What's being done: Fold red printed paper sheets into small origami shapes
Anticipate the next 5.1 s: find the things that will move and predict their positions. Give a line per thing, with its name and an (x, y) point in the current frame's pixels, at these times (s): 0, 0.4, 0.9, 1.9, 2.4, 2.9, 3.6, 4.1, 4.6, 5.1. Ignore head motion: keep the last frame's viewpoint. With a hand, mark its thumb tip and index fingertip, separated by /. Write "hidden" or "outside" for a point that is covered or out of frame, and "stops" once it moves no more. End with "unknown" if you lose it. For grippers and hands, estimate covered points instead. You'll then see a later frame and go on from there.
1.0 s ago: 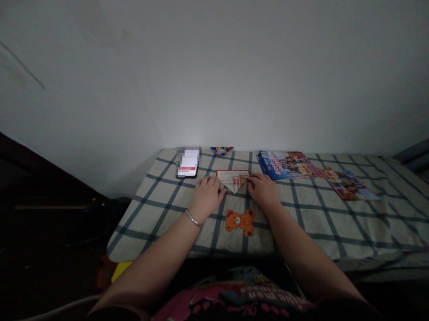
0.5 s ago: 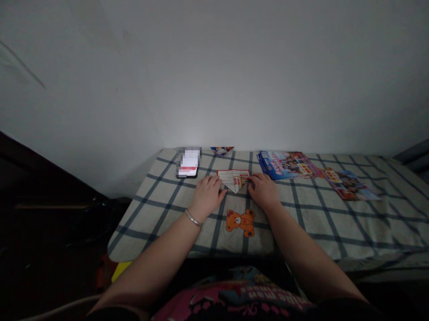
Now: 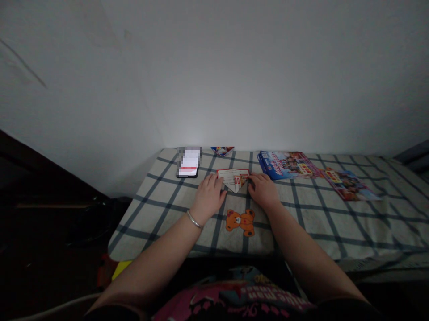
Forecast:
folded red, white and blue printed paper: (233, 179) (233, 178) (234, 179) (235, 184) (236, 185) (233, 188) stops
left hand: (225, 192)/(224, 179) (233, 200)/(237, 191) (232, 199)/(237, 193) (231, 196)/(232, 189) (230, 197)/(236, 185) (220, 191)/(230, 188) (230, 202)/(231, 187) (231, 199)/(231, 186) (228, 193)/(230, 188) (227, 191)/(227, 189)
right hand: (250, 184)/(247, 177) (249, 184)/(246, 174) (248, 186)/(243, 175) (249, 185)/(243, 178) (247, 184)/(244, 174) (240, 197)/(237, 183) (238, 197)/(236, 197) (237, 198)/(235, 195) (237, 195)/(236, 194) (239, 191)/(238, 191)

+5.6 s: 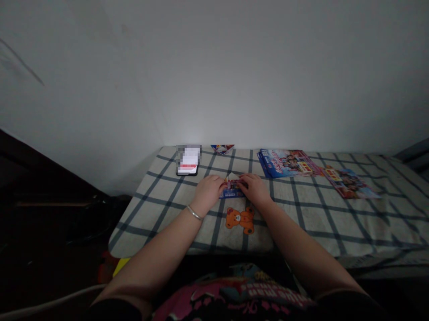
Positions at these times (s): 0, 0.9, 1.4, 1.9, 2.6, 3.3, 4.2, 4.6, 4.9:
left hand: (226, 186)/(224, 186) (223, 187)/(229, 181) (232, 196)/(237, 187) (226, 189)/(227, 189) (224, 189)/(226, 187) (229, 195)/(233, 185) (225, 190)/(227, 185) (217, 185)/(217, 187) (216, 185)/(216, 183)
right hand: (238, 184)/(237, 183) (239, 181)/(240, 181) (240, 180)/(242, 180) (240, 181)/(241, 180) (240, 181)/(241, 180) (239, 187)/(233, 185) (247, 184)/(241, 183) (254, 183)/(249, 184) (258, 181)/(254, 182)

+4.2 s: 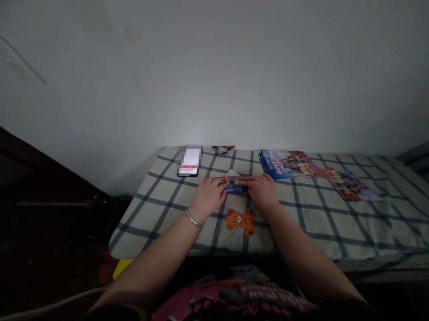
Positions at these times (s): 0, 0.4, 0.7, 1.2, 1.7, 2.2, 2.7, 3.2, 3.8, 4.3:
left hand: (226, 191)/(228, 186) (218, 186)/(217, 188) (217, 186)/(217, 184) (223, 191)/(226, 178) (225, 192)/(226, 178) (229, 189)/(226, 179) (233, 182)/(223, 178) (229, 181)/(225, 178) (224, 182)/(224, 171) (223, 181)/(229, 180)
right hand: (248, 185)/(242, 184) (255, 184)/(250, 185) (259, 182)/(254, 183) (243, 186)/(243, 176) (241, 188)/(239, 184) (240, 189)/(237, 188) (240, 189)/(237, 188) (241, 188)/(237, 187) (244, 184)/(243, 177) (250, 181)/(244, 179)

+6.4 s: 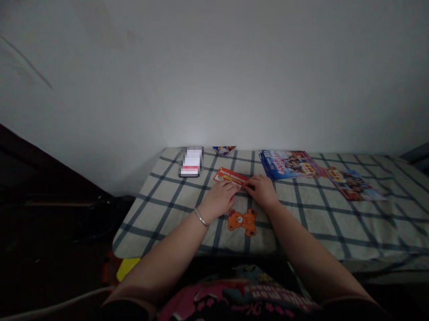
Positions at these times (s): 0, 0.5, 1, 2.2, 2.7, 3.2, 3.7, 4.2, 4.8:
right hand: (243, 187)/(244, 187) (245, 185)/(247, 183) (245, 185)/(247, 182) (247, 186)/(245, 174) (253, 186)/(246, 176) (254, 184)/(246, 183) (254, 186)/(247, 188) (253, 184)/(248, 176) (254, 182)/(248, 176)

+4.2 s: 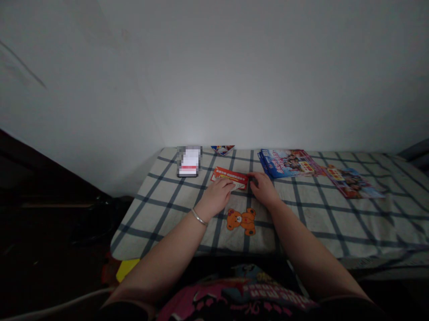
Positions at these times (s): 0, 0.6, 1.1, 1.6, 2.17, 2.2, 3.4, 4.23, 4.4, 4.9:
left hand: (230, 192)/(237, 188) (228, 191)/(236, 190) (225, 189)/(233, 190) (243, 202)/(235, 187) (236, 196)/(236, 190) (235, 196)/(236, 190) (221, 191)/(228, 189) (229, 191)/(229, 189) (229, 190)/(229, 189) (227, 187)/(226, 186)
right hand: (252, 183)/(247, 175) (253, 181)/(247, 175) (251, 183)/(244, 179) (250, 186)/(241, 183) (250, 185)/(242, 181) (250, 185)/(242, 181) (245, 187)/(241, 186) (246, 189)/(243, 189) (244, 188)/(244, 188) (243, 185)/(244, 184)

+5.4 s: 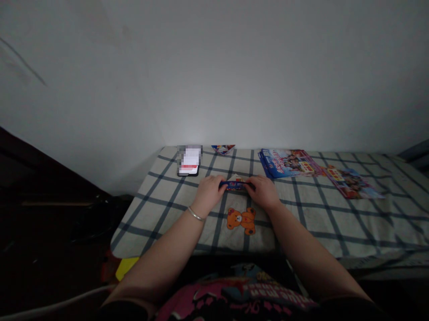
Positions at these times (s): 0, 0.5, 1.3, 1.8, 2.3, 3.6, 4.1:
left hand: (226, 185)/(224, 183) (226, 186)/(224, 185) (225, 186)/(225, 183) (226, 187)/(231, 184) (236, 196)/(240, 187) (236, 195)/(236, 182) (235, 195)/(236, 183)
right hand: (245, 185)/(246, 185) (244, 183)/(245, 183) (243, 182)/(245, 181) (247, 180)/(247, 179) (247, 179)/(247, 179) (246, 183)/(241, 182) (244, 186)/(237, 183)

